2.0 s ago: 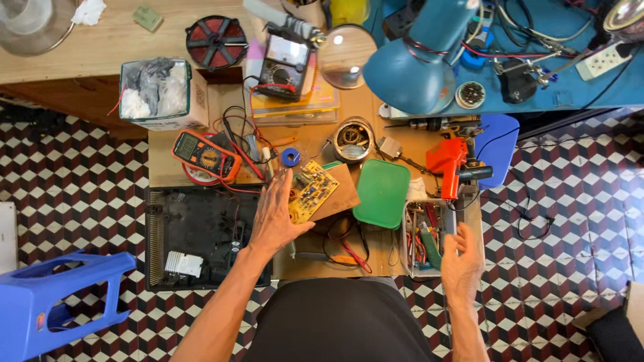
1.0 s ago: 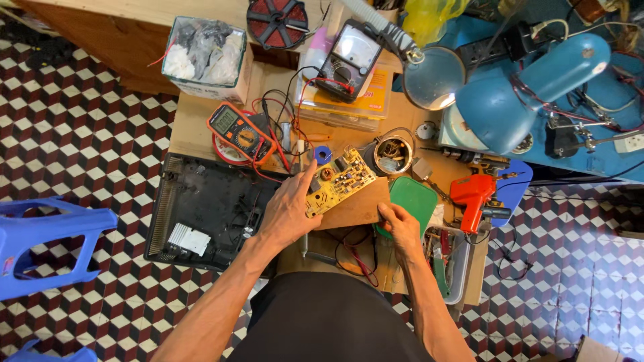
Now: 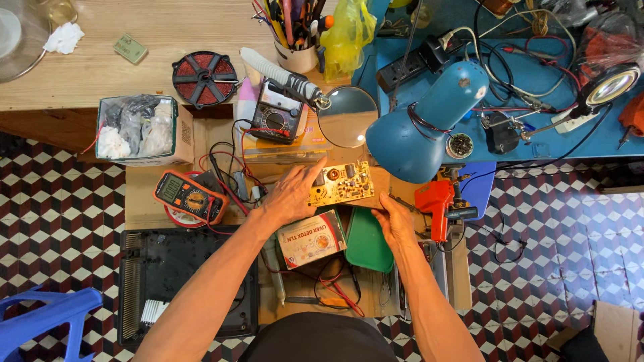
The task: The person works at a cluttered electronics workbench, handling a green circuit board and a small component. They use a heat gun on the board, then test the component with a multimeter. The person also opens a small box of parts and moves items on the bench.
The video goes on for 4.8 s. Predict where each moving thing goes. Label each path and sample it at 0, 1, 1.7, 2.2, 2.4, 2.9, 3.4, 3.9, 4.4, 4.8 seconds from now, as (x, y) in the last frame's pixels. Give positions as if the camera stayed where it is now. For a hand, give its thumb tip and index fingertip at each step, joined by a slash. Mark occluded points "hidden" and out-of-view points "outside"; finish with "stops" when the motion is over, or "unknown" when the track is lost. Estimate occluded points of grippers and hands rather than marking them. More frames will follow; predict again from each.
brown wooden board: (370, 193) (350, 203) stops
white and red cardboard box sleeve: (311, 239) (318, 237) (323, 243) (296, 254) (286, 257) (276, 257) (269, 262) (275, 267) (283, 268) (284, 270)
left hand: (315, 209)/(323, 155) (315, 262)/(307, 214) (315, 263)/(318, 219) (294, 272)/(274, 225) (274, 284)/(239, 243) (287, 270)/(261, 228) (269, 262)/(289, 244) (272, 268)/(295, 242) (279, 271)/(301, 242) (279, 273)/(300, 242)
right hand: (385, 197)/(380, 196) (351, 257)/(345, 245) (359, 262)/(358, 244) (309, 270)/(295, 225) (306, 271)/(291, 227) (300, 275)/(292, 228) (276, 262)/(307, 227) (286, 261)/(318, 233) (294, 263)/(327, 232) (294, 266)/(329, 231)

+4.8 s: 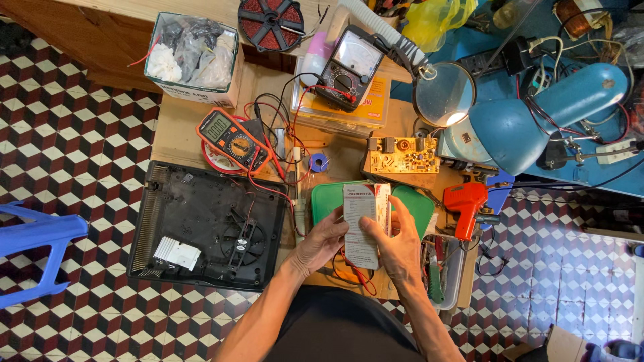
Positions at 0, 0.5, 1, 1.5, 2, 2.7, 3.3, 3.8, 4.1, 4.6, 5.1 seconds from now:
white and red cardboard box sleeve: (366, 221) (371, 220) (378, 220) (412, 244) (412, 225) (416, 218) (418, 216) (418, 215) (428, 212) stops
two-compartment parts tray: hidden hidden (343, 216) (356, 203) (362, 207) (368, 191) stops
small flat electronic component: hidden hidden hidden hidden hidden hidden hidden hidden hidden (344, 210) (375, 201)
left hand: (345, 225)/(358, 201) (347, 223)/(358, 203) (329, 210)/(351, 209) (332, 198)/(346, 205) (338, 210)/(340, 204) (336, 194)/(333, 191) (335, 203)/(330, 196) (346, 210)/(346, 209) (345, 211)/(347, 208) (338, 209)/(339, 203) (365, 199)/(368, 197)
right hand: (362, 221)/(391, 197) (367, 219)/(396, 195) (376, 222)/(402, 200) (399, 243)/(431, 235) (385, 229)/(427, 219) (383, 228)/(425, 213) (383, 229)/(424, 213) (381, 227)/(426, 212) (375, 214)/(374, 212) (354, 206)/(348, 209) (382, 207)/(381, 207)

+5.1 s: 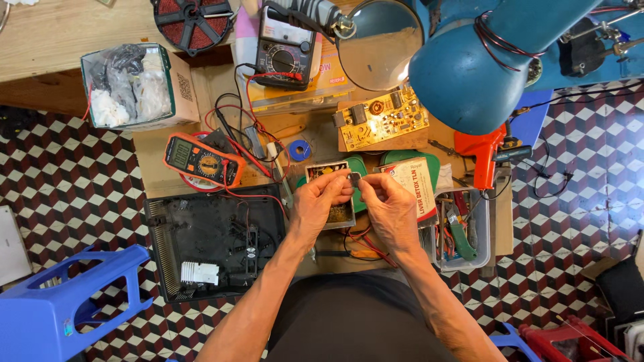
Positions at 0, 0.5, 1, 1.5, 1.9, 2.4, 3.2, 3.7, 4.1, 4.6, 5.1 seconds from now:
small flat electronic component: (354, 179) (379, 172) (387, 165) (383, 150) (388, 145) (396, 135) (399, 126) (398, 129) (398, 130) (397, 140) (401, 142)
left hand: (340, 181)/(349, 173) (366, 179)/(371, 167) (395, 178)/(394, 152) (394, 159)/(388, 133) (396, 157)/(389, 122) (386, 135)/(398, 132) (386, 128)/(400, 119) (384, 128)/(398, 119) (384, 129)/(398, 120) (387, 138)/(394, 137) (388, 138)/(393, 140)
right hand: (361, 185)/(362, 183) (388, 176)/(381, 173) (400, 174)/(388, 176) (410, 147)/(398, 149) (403, 145)/(394, 147) (409, 141)/(414, 134) (404, 142)/(413, 126) (413, 140)/(414, 129) (414, 139)/(413, 128) (408, 136)/(399, 135) (416, 128)/(404, 141)

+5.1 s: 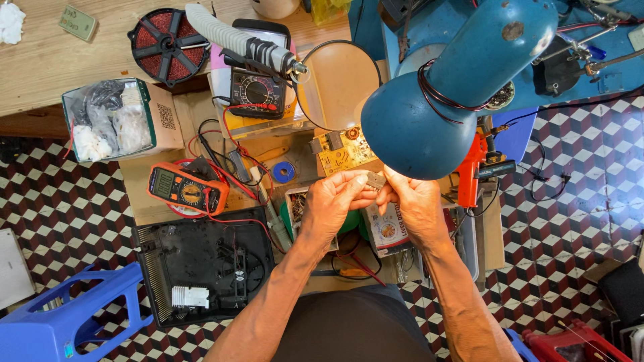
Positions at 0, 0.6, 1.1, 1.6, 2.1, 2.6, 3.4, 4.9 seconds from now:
small flat electronic component: (375, 181) (372, 179) (371, 182) (368, 187) (335, 202) (327, 240) (234, 279) hidden
left hand: (361, 178)/(369, 176) (354, 176)/(367, 176) (356, 181)/(366, 178) (365, 194)/(370, 185) (327, 196)/(333, 197) (323, 250)/(329, 234) (219, 281)/(236, 271) (232, 129)/(229, 130)
right hand: (388, 168)/(378, 180) (386, 175)/(373, 177) (383, 181)/(378, 177) (383, 182)/(375, 181) (459, 245)/(440, 266) (478, 240)/(464, 250) (250, 201)/(253, 189) (246, 147)/(252, 148)

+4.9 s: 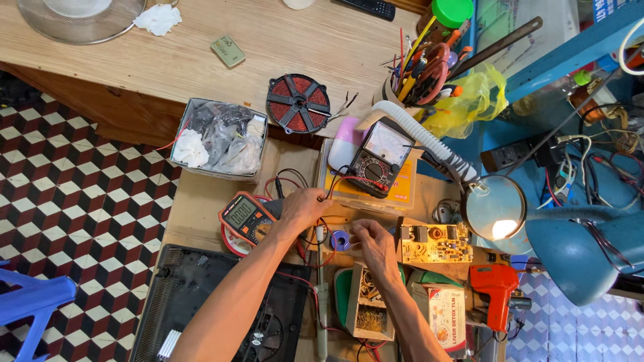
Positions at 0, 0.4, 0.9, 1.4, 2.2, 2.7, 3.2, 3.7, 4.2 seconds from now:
red multimeter probe: hidden hidden hidden (372, 265) (342, 286) outside (524, 342) outside outside
black multimeter probe: hidden hidden hidden hidden hidden (432, 317) (499, 304) (487, 329) (516, 346)
left hand: (332, 203)/(322, 201) (352, 198)/(344, 206) (335, 237)/(346, 222) (357, 234)/(379, 252) (326, 281)/(350, 273) outside outside outside (460, 361)/(460, 354)
right hand: (358, 226)/(353, 226) (332, 231)/(340, 209) (372, 196)/(360, 199) (392, 259)/(347, 253) (417, 335)/(379, 321) (492, 330)/(452, 314) (518, 330)/(498, 302) outside/(485, 338) outside

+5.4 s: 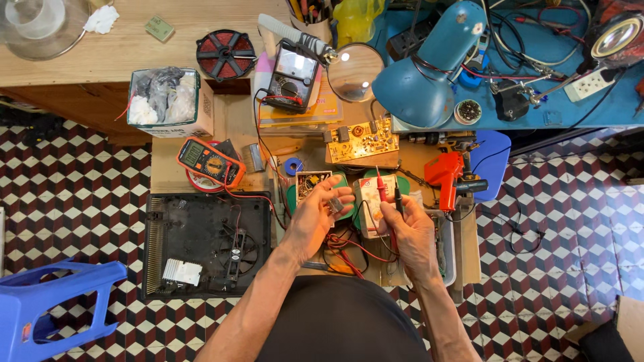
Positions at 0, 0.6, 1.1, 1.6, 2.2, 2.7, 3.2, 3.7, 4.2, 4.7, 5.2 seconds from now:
small flat electronic component: (335, 204) (344, 196) (330, 199) (334, 198) (339, 199) (338, 197) (333, 200) (340, 200) (361, 208) (360, 203) (356, 207)
red multimeter probe: (383, 196) (365, 208) (352, 220) (351, 223) (358, 223) (347, 227) (342, 224) (335, 239) (341, 260) stops
black multimeter probe: (397, 198) (383, 210) (369, 216) (369, 220) (374, 222) (363, 232) (355, 228) (381, 210) (386, 198) stops
left hand: (331, 192)/(340, 178) (334, 195)/(341, 190) (321, 202)/(322, 198) (324, 204)/(327, 197) (331, 206)/(335, 197) (329, 205)/(332, 199) (333, 208)/(331, 200) (332, 210)/(335, 202) (347, 231)/(356, 235) (344, 215)/(345, 212) (346, 219)/(346, 212)
right hand: (385, 206)/(382, 203) (372, 219)/(362, 214) (360, 226)/(353, 225) (361, 231)/(353, 228) (365, 233)/(363, 213) (353, 236)/(347, 224) (348, 235)/(343, 220) (371, 210)/(362, 208) (373, 202)/(371, 207) (373, 201)/(372, 209) (368, 204)/(366, 211)

